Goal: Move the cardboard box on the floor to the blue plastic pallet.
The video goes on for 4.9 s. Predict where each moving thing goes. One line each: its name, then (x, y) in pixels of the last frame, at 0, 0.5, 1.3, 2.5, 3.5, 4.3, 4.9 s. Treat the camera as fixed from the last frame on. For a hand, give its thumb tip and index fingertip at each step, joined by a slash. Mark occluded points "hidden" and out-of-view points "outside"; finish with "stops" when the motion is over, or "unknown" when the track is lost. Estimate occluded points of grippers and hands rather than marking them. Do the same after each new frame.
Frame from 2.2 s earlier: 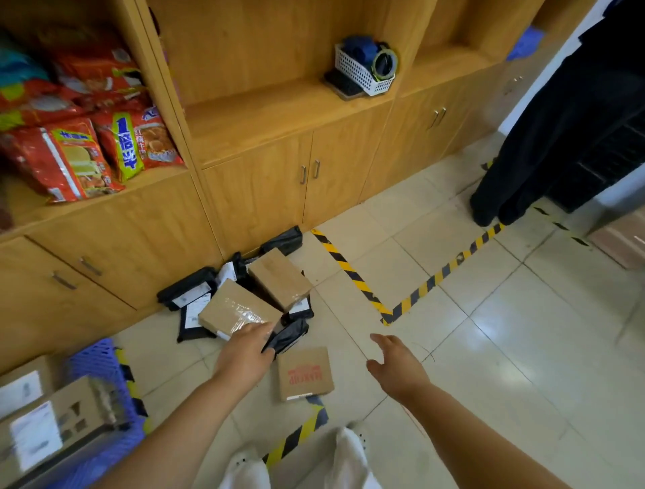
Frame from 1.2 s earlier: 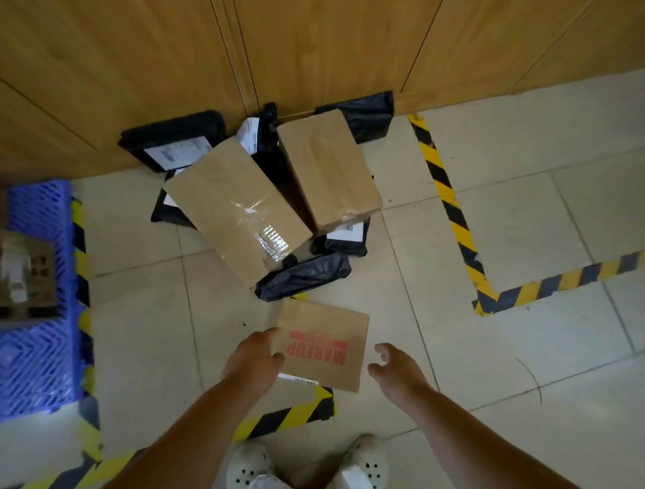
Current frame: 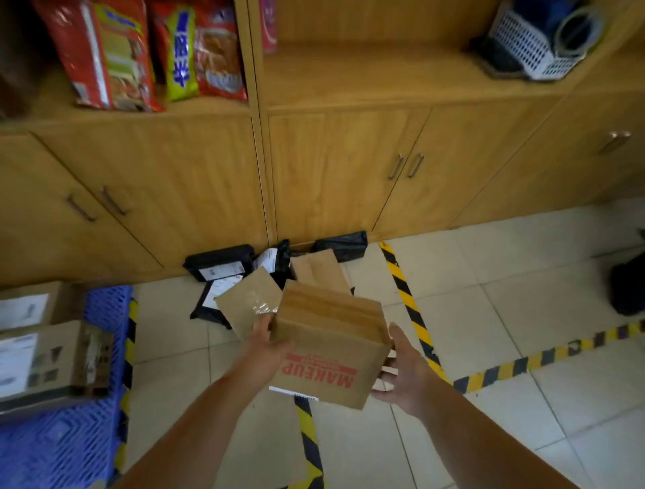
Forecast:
small cardboard box with red MAKEUP print: (329, 345) (298, 306) outside hidden outside outside outside
left hand: (288, 342)/(283, 319) (187, 252)/(175, 218) unknown
right hand: (386, 324)/(374, 342) (460, 249)/(403, 287) (362, 451)/(310, 270) outside outside outside outside/(2, 283)

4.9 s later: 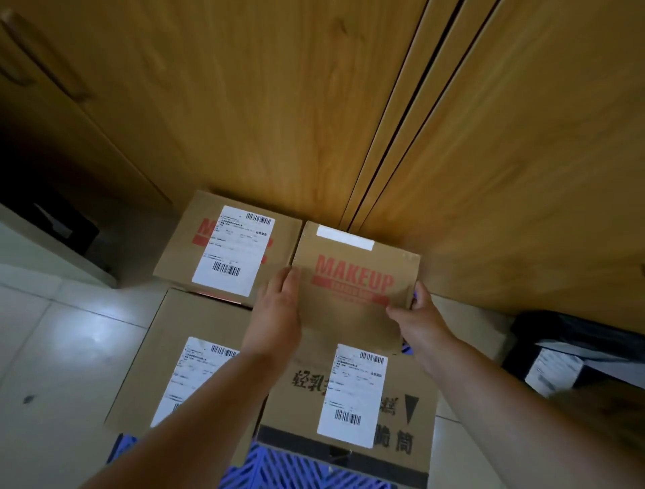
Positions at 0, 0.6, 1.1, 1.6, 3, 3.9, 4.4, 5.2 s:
small cardboard box with red MAKEUP print: (353, 282) (349, 279) (350, 284) (348, 280) (333, 276) stops
left hand: (286, 301)/(292, 257) (281, 286)/(266, 240) (283, 292)/(268, 246) (231, 271)/(185, 225) (285, 414)/(269, 355) (344, 433)/(342, 368) outside/(593, 444) unknown
right hand: (384, 304)/(397, 278) (377, 303)/(389, 282) (377, 307)/(392, 285) (314, 300)/(332, 256) (366, 411)/(420, 373) (509, 443)/(537, 392) outside unknown

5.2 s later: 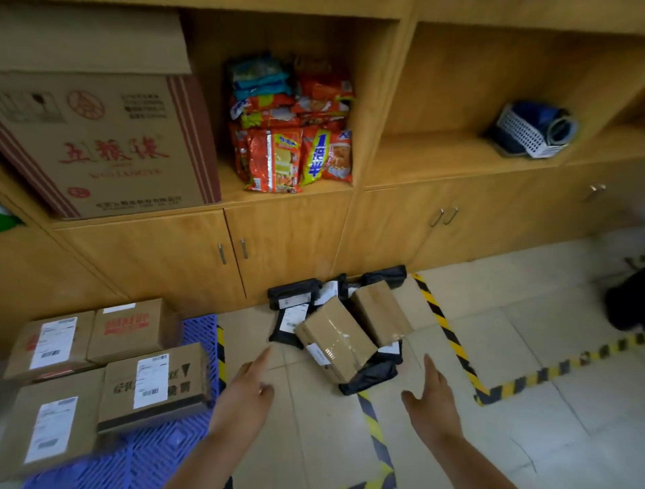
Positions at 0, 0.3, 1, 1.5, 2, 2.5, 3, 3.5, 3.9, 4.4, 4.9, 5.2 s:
narrow taped cardboard box with purple print: (381, 313) (381, 313) (381, 313) (381, 313) (380, 311) (398, 281) (416, 218) (442, 184) (478, 171) (588, 199) (634, 315) outside
left hand: (267, 379)/(266, 338) (366, 360)/(358, 325) (393, 302)/(383, 288) (383, 307)/(369, 301) (378, 313)/(364, 306) (385, 281)/(370, 271) (397, 199)/(379, 216) (432, 204)/(409, 186) (475, 217)/(451, 172) (590, 250)/(569, 222) outside/(618, 375) outside
right hand: (404, 387)/(429, 351) (491, 369)/(509, 336) (455, 298)/(457, 287) (412, 297)/(404, 294) (389, 303)/(387, 300) (404, 258)/(403, 259) (451, 196)/(441, 209) (478, 194)/(472, 179) (527, 132)/(489, 164) (643, 171)/(620, 183) outside outside

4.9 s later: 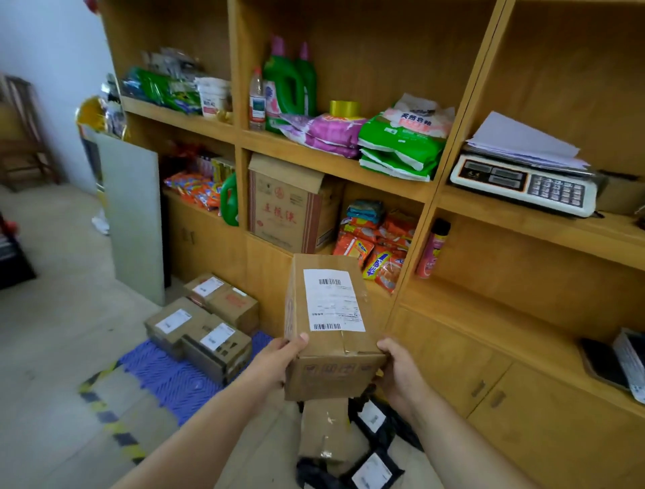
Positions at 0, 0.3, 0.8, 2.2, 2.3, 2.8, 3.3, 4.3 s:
narrow taped cardboard box with purple print: (331, 325) (206, 332) (79, 339) (70, 251) (75, 257) (96, 291) (119, 338) (141, 355)
left hand: (305, 332)/(303, 340) (173, 350)/(172, 353) (30, 356)/(43, 355) (42, 252)/(42, 260) (45, 258)/(45, 263) (82, 284)/(80, 292) (113, 330)/(112, 333) (118, 337)/(118, 330)
right hand: (376, 346)/(379, 346) (251, 361)/(251, 350) (116, 356)/(111, 345) (75, 244)/(86, 248) (78, 249)/(90, 253) (107, 280)/(122, 282) (135, 326)/(141, 324) (141, 354)/(157, 354)

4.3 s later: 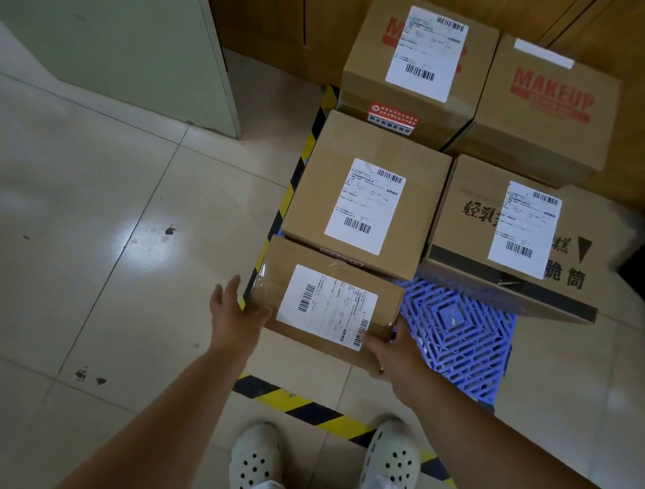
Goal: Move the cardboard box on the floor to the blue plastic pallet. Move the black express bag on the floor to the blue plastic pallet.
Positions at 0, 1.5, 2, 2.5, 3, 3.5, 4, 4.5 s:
narrow taped cardboard box with purple print: (326, 305) (327, 305) (326, 303) (329, 304) (344, 310) stops
left hand: (266, 307)/(240, 276) (270, 295)/(216, 291) (279, 309)/(279, 314) (298, 287)/(293, 213) (300, 293)/(319, 223) (346, 268)/(325, 199) unknown
right hand: (361, 333)/(383, 308) (363, 348)/(375, 269) (328, 288)/(344, 214) (360, 194)/(374, 110) (384, 163)/(396, 75) (436, 235)/(462, 152) unknown

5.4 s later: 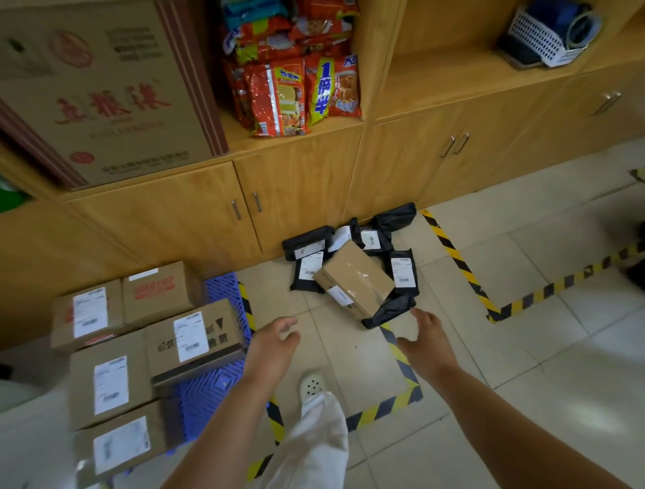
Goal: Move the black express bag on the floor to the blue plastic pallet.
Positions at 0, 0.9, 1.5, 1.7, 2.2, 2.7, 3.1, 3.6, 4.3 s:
large Mengniu cardboard box with shiny tape: (354, 279) (354, 279) (350, 288) (348, 289) (353, 273) (378, 221) (392, 188) (389, 186) (413, 184)
left hand: (295, 327)/(296, 313) (343, 255)/(339, 249) (353, 258)/(340, 241) (348, 255)/(332, 243) (332, 238)/(321, 234) (355, 193)/(349, 194) (360, 182)/(334, 156) (337, 192)/(315, 146) (363, 159)/(346, 153)
right hand: (400, 337)/(413, 306) (390, 283)/(394, 277) (382, 283)/(384, 286) (380, 279)/(381, 282) (401, 243)/(393, 254) (446, 203)/(432, 207) (506, 154)/(470, 169) (516, 148)/(491, 162) (585, 152)/(522, 193)

